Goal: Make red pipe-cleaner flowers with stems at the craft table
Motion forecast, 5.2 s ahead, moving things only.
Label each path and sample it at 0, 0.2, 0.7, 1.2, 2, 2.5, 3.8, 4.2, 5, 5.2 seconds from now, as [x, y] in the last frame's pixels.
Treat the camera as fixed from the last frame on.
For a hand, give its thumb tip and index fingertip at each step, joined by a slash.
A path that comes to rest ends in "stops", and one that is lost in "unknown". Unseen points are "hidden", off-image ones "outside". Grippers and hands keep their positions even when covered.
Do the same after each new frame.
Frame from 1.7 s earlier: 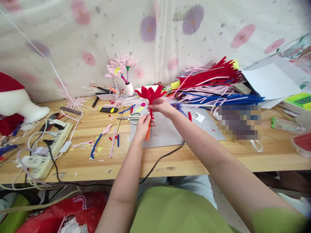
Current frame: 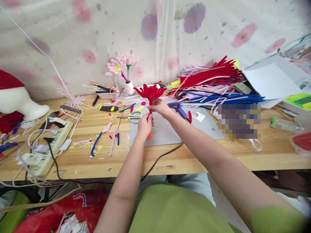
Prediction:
red pipe-cleaner flower with stem: [151, 100] [151, 100] [149, 100] [148, 101] [150, 101] [151, 100] [147, 104] [139, 104] [128, 100] [130, 100]
left hand: [153, 116]/[155, 115] [154, 117]/[154, 113] [151, 117]/[152, 117] [151, 116]/[154, 116] [150, 117]/[152, 119] [152, 115]/[153, 116] [151, 118]/[152, 119] [144, 115]/[145, 116] [138, 111]/[138, 112] [137, 111]/[139, 113]
right hand: [145, 108]/[151, 105] [145, 107]/[151, 104] [144, 109]/[150, 106] [145, 107]/[148, 105] [146, 108]/[151, 105] [148, 108]/[152, 105] [146, 109]/[149, 108] [151, 113]/[152, 114] [178, 87]/[178, 88] [177, 89]/[177, 90]

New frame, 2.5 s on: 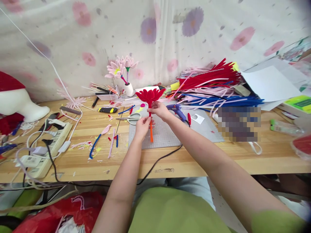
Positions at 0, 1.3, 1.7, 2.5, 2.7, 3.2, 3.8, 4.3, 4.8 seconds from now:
red pipe-cleaner flower with stem: [150, 102] [146, 106] [138, 106] [127, 102] [129, 102] [128, 103] [125, 103] stops
long red pipe cleaner: hidden hidden hidden hidden hidden [194, 77] [183, 71] [155, 82] [160, 110]
pale pink pipe cleaner: hidden hidden hidden hidden hidden hidden [168, 73] [154, 107] [154, 107]
left hand: [151, 117]/[152, 118] [149, 120]/[150, 121] [143, 117]/[144, 118] [136, 113]/[137, 114] [136, 113]/[138, 115] [134, 113]/[136, 115] [133, 114]/[134, 114] [134, 115]/[134, 114] [133, 115]/[134, 117]
right hand: [147, 110]/[151, 107] [145, 111]/[147, 110] [149, 115]/[151, 116] [177, 90]/[177, 90] [176, 91]/[176, 92] [174, 85]/[171, 85] [167, 58]/[170, 58] [142, 92]/[137, 92] [139, 115]/[139, 116]

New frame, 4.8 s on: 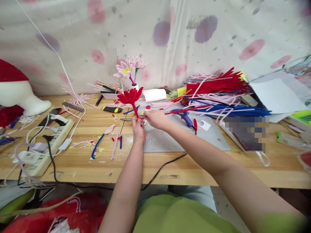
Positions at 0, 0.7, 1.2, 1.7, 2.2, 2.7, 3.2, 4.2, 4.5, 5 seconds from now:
red pipe-cleaner flower with stem: [133, 102] [139, 103] [130, 105] [134, 106] [139, 105] stops
long red pipe cleaner: [168, 113] [160, 153] [159, 151] [161, 153] [159, 156] stops
blue hot glue gun: [185, 116] [185, 116] [185, 116] [185, 116] [183, 114] [173, 112] [167, 115] [166, 115] [166, 115] [174, 109]
left hand: [140, 116]/[140, 118] [147, 118]/[144, 117] [143, 117]/[139, 117] [148, 117]/[140, 117] [151, 121]/[143, 118] stops
right hand: [146, 117]/[146, 117] [146, 121]/[148, 120] [156, 108]/[158, 103] unknown

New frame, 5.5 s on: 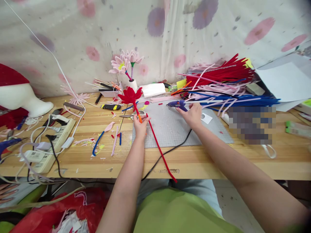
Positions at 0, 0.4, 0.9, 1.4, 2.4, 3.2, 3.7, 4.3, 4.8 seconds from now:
red pipe-cleaner flower with stem: [134, 102] [132, 101] [143, 105] [145, 102] [138, 97] [141, 97] [139, 94] [140, 94] [143, 95]
long red pipe cleaner: [160, 151] [160, 150] [169, 119] [169, 118] [170, 117] [171, 117] [174, 118] [173, 115] [173, 113]
left hand: [150, 117]/[140, 113] [148, 116]/[139, 113] [146, 115]/[146, 115] [148, 116]/[147, 115] [144, 117]/[142, 118] [141, 116]/[143, 121] [141, 115]/[142, 125] [147, 116]/[147, 122] [149, 115]/[147, 116]
right hand: [175, 110]/[185, 107] [147, 122]/[149, 120] [152, 112]/[152, 116] [151, 115]/[153, 117] [149, 117]/[147, 118] [148, 116]/[148, 117] [146, 116]/[144, 115] [142, 113]/[146, 114] [144, 112]/[148, 113]

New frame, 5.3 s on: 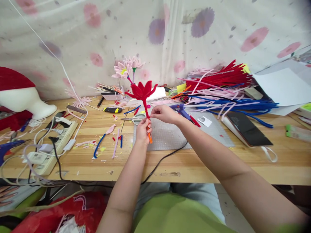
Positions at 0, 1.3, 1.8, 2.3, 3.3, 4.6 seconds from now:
long red pipe cleaner: [175, 118] [170, 122] [130, 114] [101, 105] [180, 115] [167, 109]
right hand: [150, 116]/[152, 118] [148, 113]/[147, 111] [135, 115]/[137, 115] [135, 119]/[134, 116] [149, 119]/[148, 124] [141, 110]/[142, 108]

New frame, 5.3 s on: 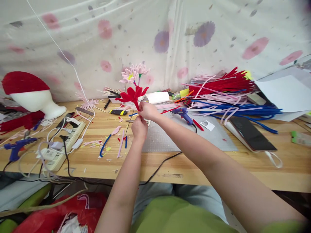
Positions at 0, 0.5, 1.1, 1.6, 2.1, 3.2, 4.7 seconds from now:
red pipe-cleaner flower with stem: [135, 101] [126, 108] [138, 107] [144, 104] [135, 103] [128, 118] [128, 120]
long red pipe cleaner: [166, 111] [157, 120] [161, 127] [166, 131] [156, 139] [155, 147] [165, 130]
left hand: [143, 118]/[143, 121] [134, 119]/[135, 122] [141, 120]/[142, 119] [150, 120]/[151, 122] [149, 117]/[148, 120] [144, 115]/[145, 119] [144, 113]/[146, 118]
right hand: [140, 113]/[140, 110] [139, 119]/[140, 121] [146, 121]/[145, 122] [146, 116]/[146, 115] [144, 113]/[143, 112] [151, 120]/[150, 120] [149, 121]/[148, 120]

